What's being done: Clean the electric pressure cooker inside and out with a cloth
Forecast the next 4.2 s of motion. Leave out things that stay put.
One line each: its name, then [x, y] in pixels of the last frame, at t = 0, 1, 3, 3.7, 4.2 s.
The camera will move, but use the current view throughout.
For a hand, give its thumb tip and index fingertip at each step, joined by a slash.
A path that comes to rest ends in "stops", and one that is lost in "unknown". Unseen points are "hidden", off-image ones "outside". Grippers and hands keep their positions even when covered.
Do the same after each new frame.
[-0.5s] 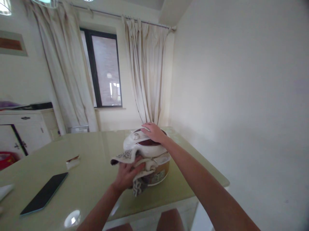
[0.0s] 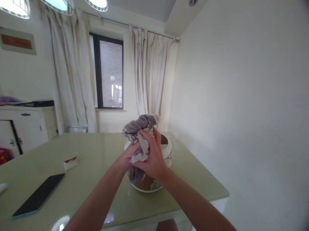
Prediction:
grey and beige patterned cloth: [140, 138] [169, 135] [154, 178] [139, 156] [174, 157]
right hand: [134, 158]/[142, 131] [168, 136]/[169, 136] [148, 186]/[154, 176] [135, 163]/[132, 156] [175, 158]/[173, 154]

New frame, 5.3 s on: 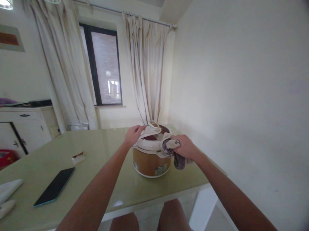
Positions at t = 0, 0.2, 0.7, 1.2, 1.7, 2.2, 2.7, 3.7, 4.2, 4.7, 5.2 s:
grey and beige patterned cloth: [172, 150] [173, 152] [176, 147] [147, 139] [144, 131] [168, 135] [167, 137] [174, 134] [164, 144] [152, 154] [140, 166]
left hand: [142, 128]/[145, 130] [142, 127]/[146, 130] [141, 126]/[145, 130] [135, 122]/[144, 127] [136, 124]/[139, 122] [143, 127]/[145, 130] [144, 129]/[142, 131] [143, 129]/[141, 131] [143, 129]/[142, 131] [145, 131]/[141, 131] [146, 132]/[144, 131]
right hand: [173, 147]/[173, 149] [172, 150]/[172, 150] [178, 146]/[178, 146] [147, 135]/[147, 130] [140, 125]/[141, 122] [165, 130]/[164, 128] [165, 135]/[162, 130] [174, 131]/[172, 131] unknown

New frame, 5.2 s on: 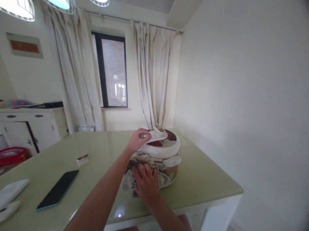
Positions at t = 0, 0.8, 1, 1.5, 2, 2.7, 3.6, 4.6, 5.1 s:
grey and beige patterned cloth: [144, 173] [142, 180] [151, 175] [150, 183] [182, 165] [142, 175] [152, 171] [140, 158] [149, 175]
left hand: [151, 136]/[149, 135] [144, 130]/[147, 135] [144, 129]/[148, 135] [140, 127]/[145, 135] [142, 128]/[144, 135] [144, 129]/[146, 134] [154, 176]/[140, 163] [140, 149]/[138, 145] [150, 175]/[144, 165]
right hand: [135, 180]/[133, 168] [133, 184]/[131, 176] [146, 179]/[143, 168] [140, 188]/[137, 181] [181, 160]/[183, 156] [133, 177]/[130, 169] [144, 132]/[144, 128] [155, 131]/[157, 130] [155, 132]/[158, 129]

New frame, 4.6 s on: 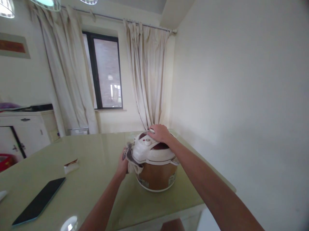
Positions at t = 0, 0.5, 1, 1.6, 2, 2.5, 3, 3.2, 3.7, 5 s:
grey and beige patterned cloth: [132, 160] [142, 178] [175, 170] [157, 185] [138, 176] [135, 133] [147, 131] [145, 132] [141, 143] [137, 139]
left hand: [132, 151]/[131, 147] [142, 177]/[137, 168] [184, 182]/[189, 182] [150, 190]/[155, 189] [136, 169]/[134, 164] [137, 129]/[137, 127] [153, 127]/[154, 128] [149, 128]/[149, 129] [136, 139]/[141, 135] [141, 133]/[140, 134]
right hand: [148, 132]/[150, 130] [147, 133]/[150, 130] [148, 133]/[151, 129] [147, 133]/[151, 128] [147, 133]/[151, 129] [153, 126]/[151, 125] [155, 126]/[152, 121] [153, 125]/[155, 126] [152, 125]/[155, 130] [156, 123]/[154, 129]

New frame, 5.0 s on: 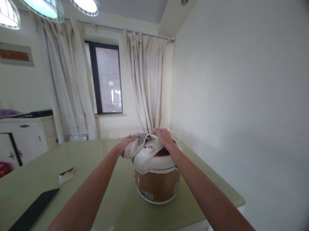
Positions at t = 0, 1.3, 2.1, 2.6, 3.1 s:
grey and beige patterned cloth: [136, 145] [129, 158] [129, 162] [128, 177] [151, 194]
left hand: [140, 139]/[139, 140] [131, 155]/[131, 157] [131, 156]/[131, 159] [138, 174]/[138, 172] [154, 190]/[152, 179]

